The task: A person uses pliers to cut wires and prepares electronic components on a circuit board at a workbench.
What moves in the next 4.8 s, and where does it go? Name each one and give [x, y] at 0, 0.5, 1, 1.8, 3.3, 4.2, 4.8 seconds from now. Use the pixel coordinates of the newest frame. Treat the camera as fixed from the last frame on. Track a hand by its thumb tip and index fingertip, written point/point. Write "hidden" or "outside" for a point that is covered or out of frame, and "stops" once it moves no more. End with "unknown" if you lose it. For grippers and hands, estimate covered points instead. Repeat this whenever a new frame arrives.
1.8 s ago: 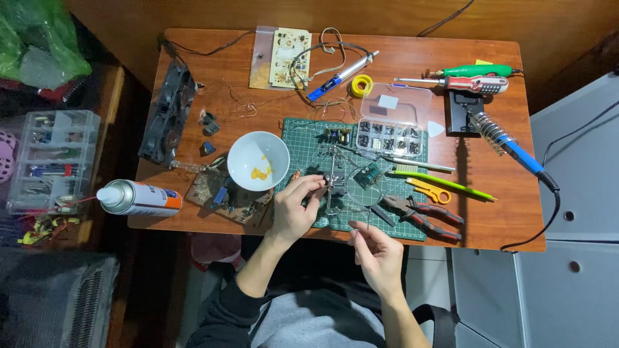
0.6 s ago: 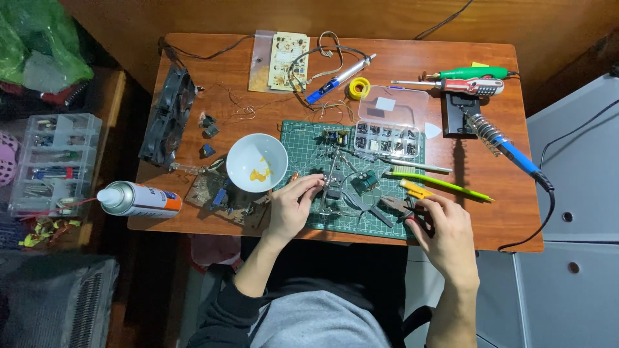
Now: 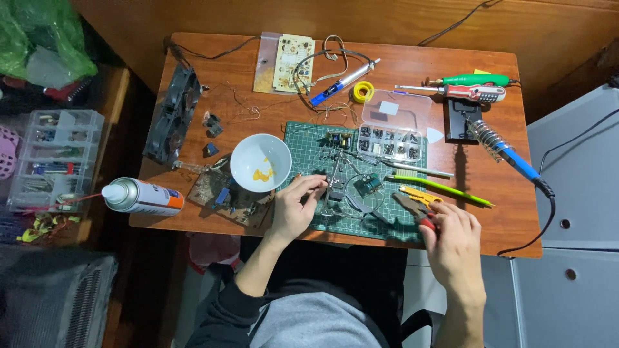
red and black handled pliers: [422, 215] [411, 229] [380, 220] [377, 214] [381, 204] [379, 200] [380, 198]
right hand: [423, 228]/[432, 224] [409, 247]/[410, 235] [380, 231]/[386, 218] [380, 225]/[381, 214] [382, 217]/[377, 204] [384, 213]/[378, 210] [388, 212]/[382, 208]

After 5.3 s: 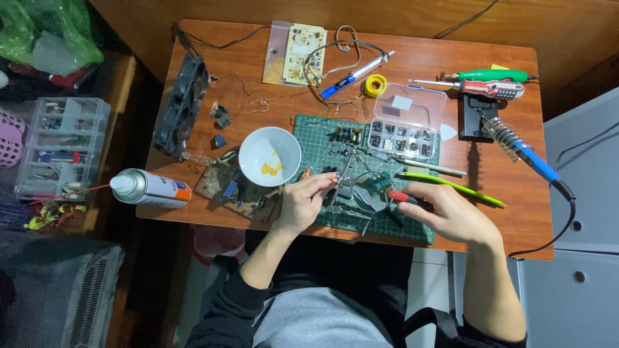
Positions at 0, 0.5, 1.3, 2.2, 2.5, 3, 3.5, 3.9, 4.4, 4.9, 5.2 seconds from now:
left hand: [329, 183]/[336, 187] [329, 182]/[335, 187] [333, 186]/[338, 190] [330, 190]/[339, 188] [331, 188]/[341, 189] [337, 189]/[341, 184] [331, 189]/[338, 185] [332, 190]/[338, 185] [344, 189]/[351, 177] stops
right hand: [403, 205]/[398, 204] [398, 201]/[406, 215] [401, 205]/[405, 211] [416, 207]/[402, 196] [418, 206]/[403, 195] [415, 207]/[400, 195] [406, 207]/[395, 198] [403, 204]/[405, 209] stops

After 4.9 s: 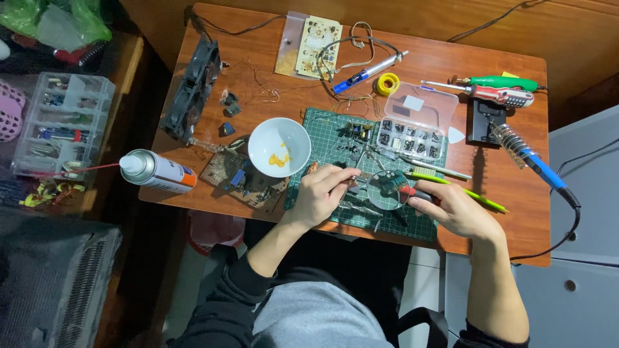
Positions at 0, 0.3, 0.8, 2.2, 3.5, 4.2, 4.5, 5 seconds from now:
red and black handled pliers: [406, 190] [407, 191] [407, 189] [409, 192] [397, 226] [392, 225] [391, 229] [384, 228]
left hand: [351, 180]/[359, 173] [351, 180]/[358, 173] [351, 180]/[359, 173] [350, 180]/[357, 173] [345, 182]/[346, 185] [347, 190]/[345, 196] [346, 193]/[344, 188] [341, 192]/[342, 192]
right hand: [410, 201]/[416, 208] [409, 200]/[415, 209] [410, 197]/[416, 210] [419, 190]/[415, 205] [410, 236]/[399, 243] [405, 238]/[397, 246] [400, 241]/[389, 245] [388, 239]/[383, 244]

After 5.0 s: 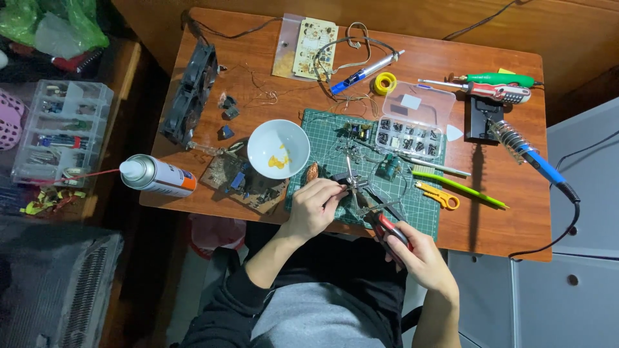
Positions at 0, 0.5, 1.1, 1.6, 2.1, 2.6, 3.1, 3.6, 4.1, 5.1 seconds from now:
red and black handled pliers: [384, 226] [396, 228] [396, 227] [415, 226] [413, 223] [422, 217] [428, 210] [423, 209] [431, 211] [401, 231]
left hand: [340, 191]/[342, 191] [347, 195]/[345, 170] [351, 189]/[349, 177] [357, 196]/[354, 197] [355, 197]/[338, 200] [353, 191]/[347, 198] [352, 191]/[349, 173] [353, 190]/[350, 173] [349, 191]/[348, 173] [339, 186]/[345, 172]
right hand: [388, 237]/[384, 242] [405, 244]/[399, 251] [406, 243]/[398, 248] [421, 240]/[411, 241] [417, 240]/[407, 230] [423, 235]/[417, 222] [428, 227]/[426, 217] [423, 228]/[422, 214] [429, 229]/[429, 216] [399, 246]/[400, 232]

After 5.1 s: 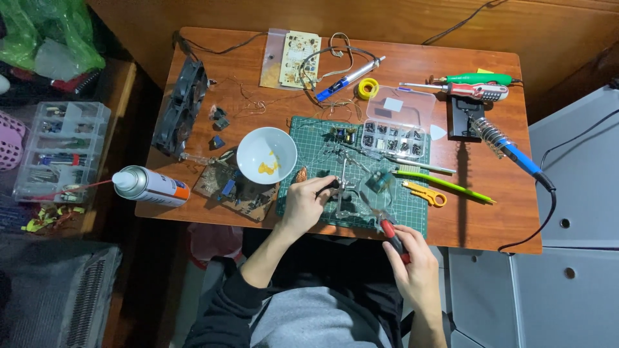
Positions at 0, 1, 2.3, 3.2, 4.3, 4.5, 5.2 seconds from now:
red and black handled pliers: [389, 230] [397, 221] [403, 213] [385, 207] stops
helping-hands stand with magnifying glass: [348, 189] [348, 190] [341, 186] [333, 177] [337, 172] [347, 168] [344, 167]
left hand: [327, 190]/[333, 176] [314, 196]/[337, 177] [340, 182]/[341, 169] [339, 176]/[334, 179] [351, 170]/[353, 170] [349, 163]/[352, 165] [350, 172]/[345, 176]
right hand: [387, 245]/[388, 231] [397, 237]/[399, 223] [403, 227]/[400, 211] [390, 223]/[392, 209] [401, 217]/[393, 210] [408, 217]/[395, 210] [408, 215]/[396, 205]

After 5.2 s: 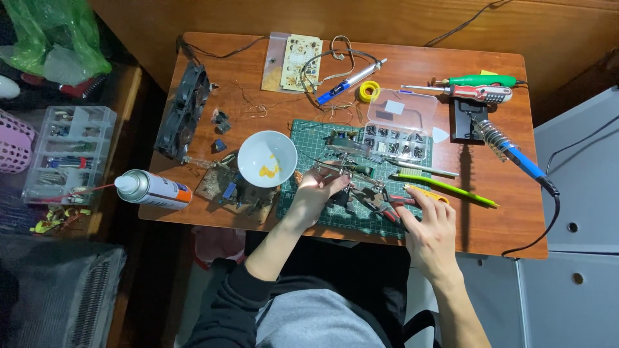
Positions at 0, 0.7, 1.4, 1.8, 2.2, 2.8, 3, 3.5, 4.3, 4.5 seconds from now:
red and black handled pliers: [389, 207] [388, 205] [386, 203] [383, 202] [380, 202] [379, 201] [378, 202] [375, 204] stops
left hand: [351, 175]/[346, 179] [350, 180]/[346, 172] [347, 177]/[346, 170] [349, 175]/[345, 174] [343, 173]/[343, 176] [333, 168]/[339, 172] [333, 174]/[336, 176] [338, 170]/[341, 172] [337, 165]/[341, 167] [336, 163]/[340, 162]
right hand: [410, 218]/[397, 209] [411, 218]/[398, 208] [409, 210]/[397, 205] [408, 209]/[397, 206] [405, 216]/[393, 207] [405, 215]/[390, 206] [403, 217]/[389, 206] [393, 219]/[386, 211] [387, 223]/[381, 223] [385, 221]/[377, 216]

